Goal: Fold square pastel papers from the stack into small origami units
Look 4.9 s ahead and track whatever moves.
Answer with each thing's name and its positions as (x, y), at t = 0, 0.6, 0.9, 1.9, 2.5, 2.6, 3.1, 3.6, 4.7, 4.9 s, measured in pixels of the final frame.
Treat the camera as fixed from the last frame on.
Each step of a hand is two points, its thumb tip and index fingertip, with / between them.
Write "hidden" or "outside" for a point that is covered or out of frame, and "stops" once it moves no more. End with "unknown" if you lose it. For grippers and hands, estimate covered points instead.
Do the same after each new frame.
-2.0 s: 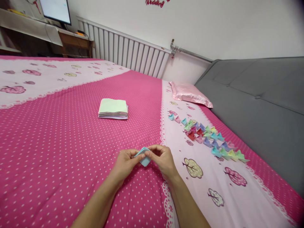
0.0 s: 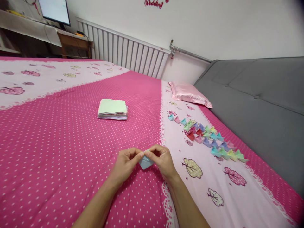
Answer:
light blue folded paper: (146, 161) (148, 156) (149, 156) (140, 153) (138, 153) (138, 152) (145, 150) (149, 149) (140, 159) (139, 157)
left hand: (145, 153)/(145, 159) (145, 152)/(147, 157) (145, 152)/(146, 157) (143, 150)/(144, 152) (140, 149)/(141, 150) (139, 148)/(140, 148) (143, 150)/(144, 148) (147, 154)/(148, 151) (141, 152)/(143, 160) (142, 152)/(145, 161)
right hand: (146, 152)/(147, 155) (150, 148)/(150, 150) (150, 148)/(150, 150) (144, 153)/(145, 156) (146, 150)/(142, 155) (145, 151)/(142, 152) (146, 151)/(146, 151) (151, 153)/(149, 151) (143, 161)/(139, 159) (142, 160)/(139, 158)

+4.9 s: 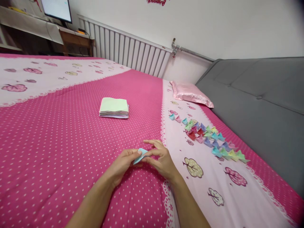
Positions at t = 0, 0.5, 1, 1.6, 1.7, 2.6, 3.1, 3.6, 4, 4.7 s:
light blue folded paper: (141, 156) (146, 151) (145, 150) (153, 138) (160, 134) (161, 135) (162, 140) (161, 140) (160, 139) (163, 136)
left hand: (143, 151)/(146, 160) (149, 158)/(154, 151) (147, 153)/(145, 152) (153, 138)/(151, 140) (161, 133)/(157, 136) (160, 136)/(157, 135) (161, 138)/(158, 138) (163, 137)/(160, 139) (164, 140)/(159, 140) (164, 139)/(162, 141)
right hand: (143, 158)/(141, 157) (145, 153)/(149, 149) (146, 151)/(147, 152) (156, 140)/(155, 146) (163, 137)/(161, 143) (162, 137)/(161, 135) (165, 136)/(164, 137) (163, 136)/(162, 137) (164, 136)/(163, 138) (166, 135)/(165, 137)

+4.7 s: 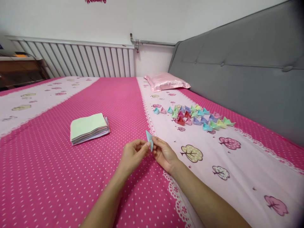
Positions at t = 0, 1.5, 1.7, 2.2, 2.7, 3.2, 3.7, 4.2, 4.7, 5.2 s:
light blue folded paper: (150, 141) (144, 146) (142, 145) (142, 146) (144, 146) (148, 141) (147, 141) (145, 139) (147, 141) (149, 142)
left hand: (151, 144)/(151, 147) (144, 148)/(148, 137) (139, 148)/(147, 136) (139, 149)/(147, 137) (141, 145)/(145, 132) (150, 149)/(147, 136) (152, 145)/(149, 149) (152, 144)/(149, 149) (152, 147)/(148, 152) (151, 147)/(148, 152)
right hand: (152, 138)/(153, 140) (148, 141)/(145, 139) (149, 140)/(145, 138) (143, 149)/(142, 141) (146, 145)/(143, 140) (149, 142)/(151, 134) (148, 142)/(148, 139) (149, 140)/(150, 146) (148, 142)/(147, 143) (149, 142)/(150, 146)

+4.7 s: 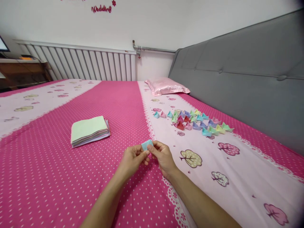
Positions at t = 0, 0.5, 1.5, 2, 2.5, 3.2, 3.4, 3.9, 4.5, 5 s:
left hand: (152, 151)/(149, 156) (151, 151)/(148, 157) (148, 153)/(154, 145) (148, 147)/(148, 144) (153, 151)/(150, 154) (153, 150)/(149, 155) (152, 149)/(148, 153) (152, 149)/(150, 150) (146, 146)/(144, 144) (145, 147)/(145, 144)
right hand: (148, 146)/(147, 147) (149, 146)/(150, 150) (154, 141)/(155, 142) (151, 143)/(151, 140) (149, 145)/(148, 147) (149, 145)/(148, 148) (148, 146)/(147, 144) (149, 145)/(151, 141) (146, 149)/(146, 145) (149, 148)/(146, 145)

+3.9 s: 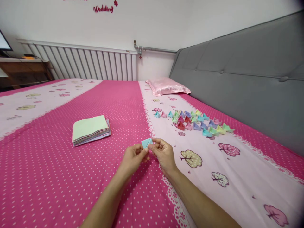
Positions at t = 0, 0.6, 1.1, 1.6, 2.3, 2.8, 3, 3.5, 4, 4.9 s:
light blue folded paper: (147, 144) (145, 145) (144, 145) (144, 145) (144, 147) (144, 146) (144, 147) (145, 149) stops
left hand: (152, 148)/(151, 149) (146, 146)/(145, 143) (146, 146)/(146, 143) (146, 147)/(146, 142) (146, 147)/(147, 146) (147, 147)/(147, 145) (147, 148)/(148, 145) (147, 149)/(149, 148) (145, 152)/(148, 154) (146, 150)/(149, 151)
right hand: (150, 145)/(151, 140) (147, 148)/(146, 145) (149, 147)/(146, 144) (149, 146)/(147, 145) (148, 147)/(146, 145) (148, 147)/(146, 144) (148, 147)/(146, 145) (148, 148)/(148, 148) (148, 150)/(148, 150) (148, 148)/(149, 148)

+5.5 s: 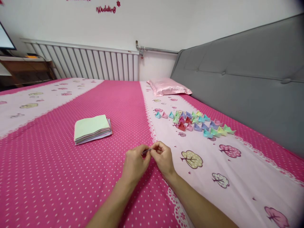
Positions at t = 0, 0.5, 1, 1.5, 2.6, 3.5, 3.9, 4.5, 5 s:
light blue folded paper: (147, 150) (149, 147) (149, 144) (150, 145) (150, 146) (152, 145) (151, 144) (148, 140) (149, 142)
left hand: (149, 152)/(152, 152) (149, 149)/(152, 146) (150, 149)/(151, 144) (149, 149)/(150, 145) (148, 150)/(152, 146) (148, 150)/(151, 147) (147, 148)/(149, 145) (145, 148)/(150, 144) (146, 148)/(150, 142)
right hand: (152, 151)/(152, 150) (152, 149)/(153, 146) (153, 149)/(152, 146) (153, 150)/(154, 147) (153, 150)/(153, 146) (155, 149)/(155, 145) (154, 148)/(156, 143) (150, 146)/(153, 140) (149, 147)/(150, 140)

